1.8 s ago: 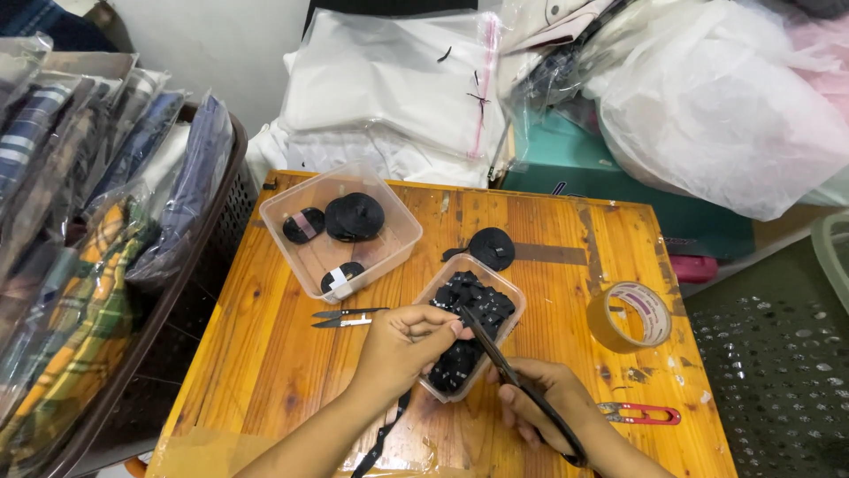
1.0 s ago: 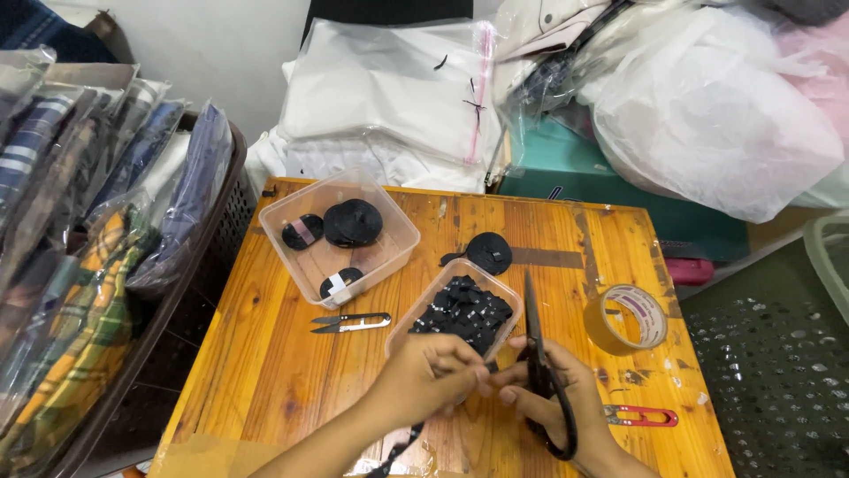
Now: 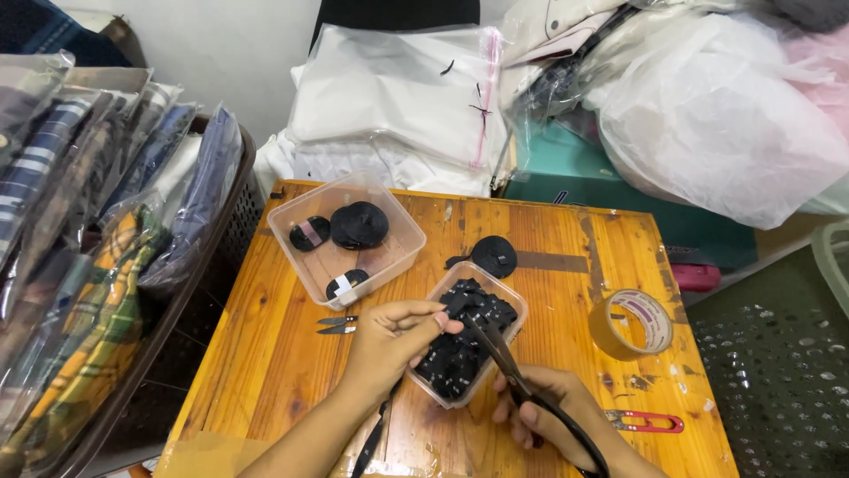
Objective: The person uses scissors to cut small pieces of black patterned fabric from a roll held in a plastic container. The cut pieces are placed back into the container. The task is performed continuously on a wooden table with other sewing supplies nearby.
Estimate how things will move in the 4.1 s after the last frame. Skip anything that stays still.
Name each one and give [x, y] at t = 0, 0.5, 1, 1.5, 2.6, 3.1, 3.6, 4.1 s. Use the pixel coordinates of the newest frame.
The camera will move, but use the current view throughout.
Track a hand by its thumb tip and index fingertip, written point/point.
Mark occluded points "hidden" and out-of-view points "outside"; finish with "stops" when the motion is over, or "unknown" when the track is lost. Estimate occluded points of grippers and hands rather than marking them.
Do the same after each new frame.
large black scissors: [523, 390] [518, 388] [518, 385] [519, 389] [540, 384] [517, 400] [517, 399] [512, 395]
black fabric label strip: [382, 416] [396, 423] [395, 425] [394, 427] [407, 438] stops
left hand: [442, 316]/[451, 309] [463, 334]/[473, 337] [464, 334]/[472, 338] [462, 334]/[469, 340] [482, 358]/[484, 361] [476, 348]/[480, 353] stops
right hand: [518, 404]/[495, 392] [506, 390]/[496, 394] [502, 391]/[494, 396] [496, 393]/[500, 402] [523, 415]/[513, 374] [507, 425]/[494, 399] [496, 412]/[495, 402] [493, 402]/[496, 404]

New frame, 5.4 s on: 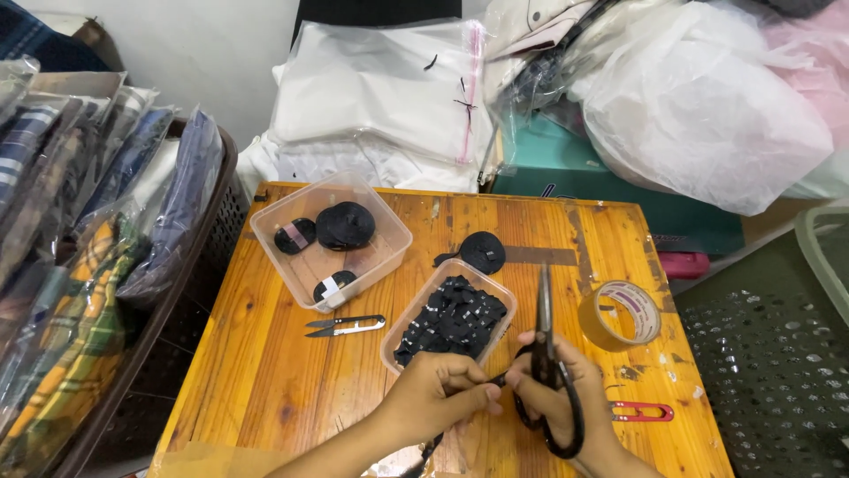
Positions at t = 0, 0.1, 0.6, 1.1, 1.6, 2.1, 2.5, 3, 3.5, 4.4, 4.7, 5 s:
large black scissors: [547, 364] [561, 354] [517, 385] [511, 388] [507, 385] [506, 384] [514, 379] [543, 369] [539, 373] [507, 383] [505, 383] [515, 378]
black fabric label strip: [430, 449] [417, 446] [376, 433] [379, 426] [385, 428] [389, 430] [388, 431] [426, 446] [378, 426] [390, 426] stops
left hand: [497, 390]/[494, 402] [492, 383]/[489, 397] [442, 328]/[448, 321] [431, 313]/[438, 318] [447, 329]/[454, 331] [453, 335]/[460, 341] [449, 330]/[455, 339] [496, 394]/[494, 406] [436, 328]/[442, 325] [448, 331]/[456, 332] stops
right hand: [507, 376]/[517, 341] [520, 362]/[530, 332] [503, 417]/[489, 385] [493, 408]/[488, 395] [491, 395]/[487, 399] [488, 393]/[491, 401] [491, 393]/[492, 392] [503, 389]/[513, 349] [522, 403]/[504, 360] [489, 392]/[488, 394] [485, 394]/[492, 403] [489, 389]/[492, 387]

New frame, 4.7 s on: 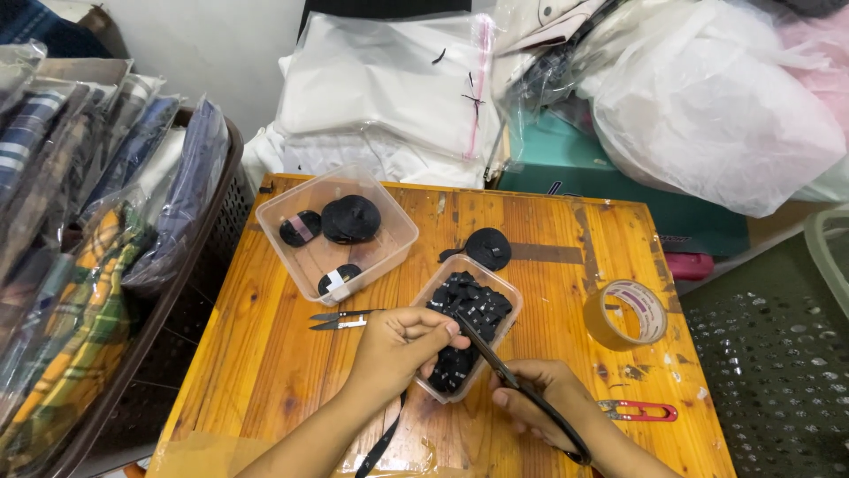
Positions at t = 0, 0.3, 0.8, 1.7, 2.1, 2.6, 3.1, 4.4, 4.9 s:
large black scissors: [511, 381] [520, 377] [541, 365] [569, 344] [533, 379] [509, 382] [508, 381] [503, 380] [547, 364]
black fabric label strip: [395, 422] [396, 424] [423, 446] [430, 425] [380, 416] [407, 426] [412, 426] [414, 425] [441, 423]
left hand: [454, 329]/[460, 330] [454, 329]/[460, 332] [502, 396]/[494, 381] [493, 380]/[494, 380] [436, 316]/[439, 311] [458, 328]/[462, 325] [463, 328]/[467, 328] [460, 328]/[463, 328] [487, 362]/[496, 364]
right hand: [490, 392]/[497, 401] [494, 387]/[497, 385] [502, 380]/[510, 343] [527, 359]/[538, 322] [518, 407]/[493, 371] [496, 382]/[485, 388] [493, 381]/[483, 389] [485, 378]/[483, 396] [505, 382]/[515, 340]

